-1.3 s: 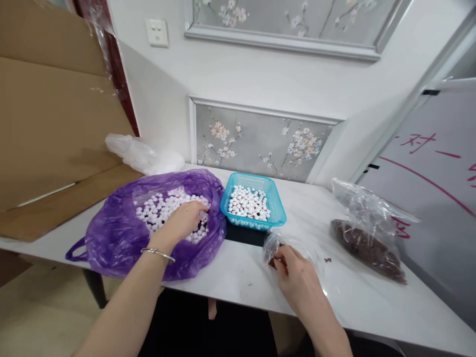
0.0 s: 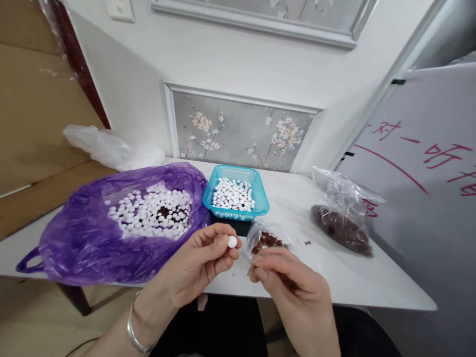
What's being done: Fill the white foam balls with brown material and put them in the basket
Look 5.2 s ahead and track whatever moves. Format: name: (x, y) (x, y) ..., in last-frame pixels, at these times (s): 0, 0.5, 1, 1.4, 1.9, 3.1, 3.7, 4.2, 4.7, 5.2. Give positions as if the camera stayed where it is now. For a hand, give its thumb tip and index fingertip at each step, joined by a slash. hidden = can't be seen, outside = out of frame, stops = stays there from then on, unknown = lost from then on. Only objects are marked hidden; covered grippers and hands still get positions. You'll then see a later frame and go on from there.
white foam ball: (232, 241) (242, 253) (241, 255) (240, 260) (237, 256) hidden hidden hidden hidden hidden
white foam ball: hidden hidden hidden hidden hidden hidden hidden hidden (253, 241) (260, 249)
left hand: (234, 239)/(234, 235) (245, 253)/(245, 245) (244, 257)/(241, 253) (242, 266)/(239, 263) (239, 256)/(241, 255) (213, 180)/(211, 167) (192, 221)/(192, 215) (183, 206)/(189, 201) (257, 241)/(257, 238) (262, 251)/(262, 247)
right hand: (257, 267)/(251, 275) (251, 262)/(250, 266) (249, 265)/(246, 270) (246, 264)/(246, 275) (247, 264)/(252, 256) (260, 252)/(254, 261) (260, 250)/(253, 255) (266, 246)/(260, 252) (275, 248)/(270, 250) (269, 257)/(269, 257)

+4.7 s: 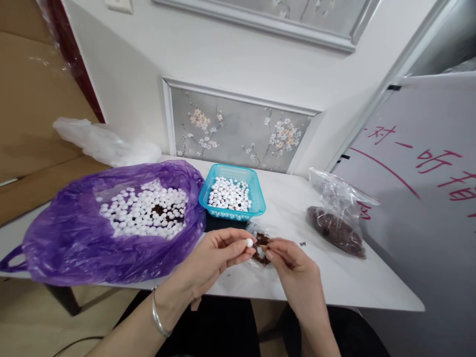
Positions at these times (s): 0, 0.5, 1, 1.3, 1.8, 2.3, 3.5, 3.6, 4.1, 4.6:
white foam ball: (249, 242) (256, 250) (252, 252) (252, 254) (252, 257) (249, 259) (240, 248) (237, 244) (234, 238) hidden
left hand: (253, 242)/(253, 239) (258, 253)/(258, 248) (256, 258)/(258, 252) (255, 260)/(257, 252) (252, 263)/(256, 253) (250, 261)/(255, 256) (246, 252)/(244, 247) (244, 248)/(241, 244) (237, 242)/(234, 236) (220, 183)/(222, 175)
right hand: (271, 249)/(266, 251) (265, 258)/(264, 259) (261, 262)/(259, 266) (262, 261)/(259, 267) (263, 260)/(259, 269) (256, 258)/(253, 267) (273, 257)/(265, 263) (275, 257)/(266, 264) (294, 254)/(286, 256) (255, 254)/(248, 260)

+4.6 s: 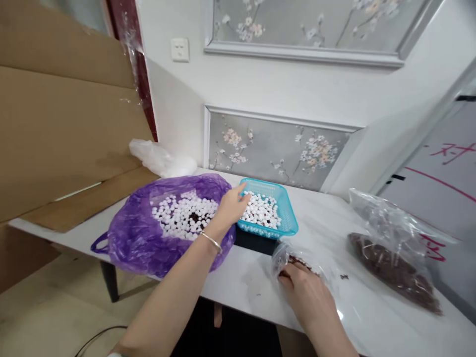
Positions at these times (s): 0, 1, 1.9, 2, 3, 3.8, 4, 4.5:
white foam ball: hidden hidden (285, 258) (289, 257) (290, 267) (283, 262) (284, 263) (277, 241)
left hand: (254, 195)/(255, 187) (213, 215)/(213, 215) (288, 257)/(286, 253) (292, 259)/(290, 254) (295, 267)/(291, 266) (290, 267)/(287, 259) (290, 271)/(287, 260) (282, 241)/(283, 237)
right hand: (287, 272)/(278, 277) (285, 273)/(275, 277) (305, 271)/(303, 266) (305, 274)/(305, 275) (297, 275)/(293, 281) (325, 274)/(318, 273) (316, 274)/(309, 273) (317, 271)/(305, 267)

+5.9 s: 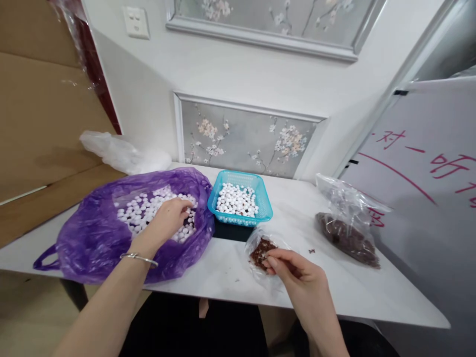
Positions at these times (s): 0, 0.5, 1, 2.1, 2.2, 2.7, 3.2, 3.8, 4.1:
left hand: (194, 211)/(196, 210) (251, 250)/(251, 251) (255, 257)/(253, 251) (253, 261)/(255, 259) (251, 255)/(253, 252) (251, 256)/(249, 246) (250, 257)/(249, 254) (249, 247)/(249, 242) (252, 196)/(252, 194)
right hand: (270, 257)/(267, 257) (264, 265)/(263, 272) (265, 265)/(262, 269) (256, 265)/(255, 268) (258, 265)/(256, 261) (272, 264)/(266, 259) (305, 264)/(299, 261) (262, 263)/(253, 266) (263, 262)/(254, 263)

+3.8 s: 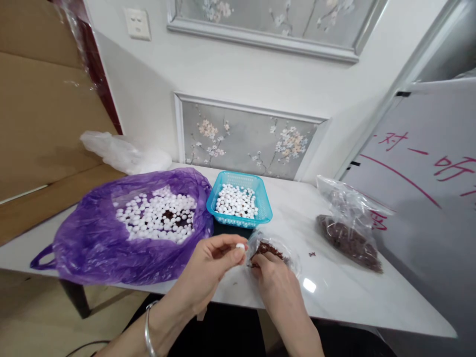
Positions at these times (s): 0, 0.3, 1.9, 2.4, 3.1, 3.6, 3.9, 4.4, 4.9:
white foam ball: hidden hidden hidden (178, 212) (250, 261) (250, 265) (251, 266) (250, 266) (249, 270)
left hand: (246, 249)/(246, 244) (250, 198)/(250, 196) (183, 214)/(184, 207) (184, 215)/(183, 214) (250, 258)/(251, 256) (251, 263)/(251, 261) (251, 263)/(252, 263) (249, 263)/(250, 261) (249, 266)/(248, 264)
right hand: (260, 265)/(251, 268) (261, 264)/(252, 265) (268, 268)/(262, 267) (268, 268)/(268, 266) (259, 276)/(257, 278) (258, 275)/(255, 280) (257, 275)/(256, 283) stops

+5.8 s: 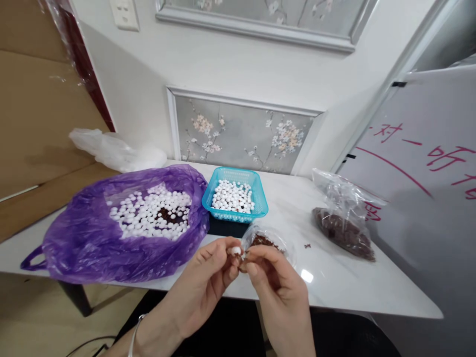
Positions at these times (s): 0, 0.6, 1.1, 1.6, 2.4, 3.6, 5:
white foam ball: (236, 251) (231, 251) (230, 241) (242, 196) hidden hidden hidden
left hand: (235, 249)/(239, 246) (238, 255)/(240, 249) (238, 252)/(234, 235) (247, 194)/(249, 194) (193, 220)/(193, 212) (231, 253)/(233, 249) (241, 270)/(239, 249)
right hand: (250, 262)/(247, 258) (268, 262)/(261, 260) (259, 259)/(246, 254) (256, 255)/(251, 263) (262, 255)/(254, 254) (246, 268)/(239, 270) (245, 266)/(239, 262)

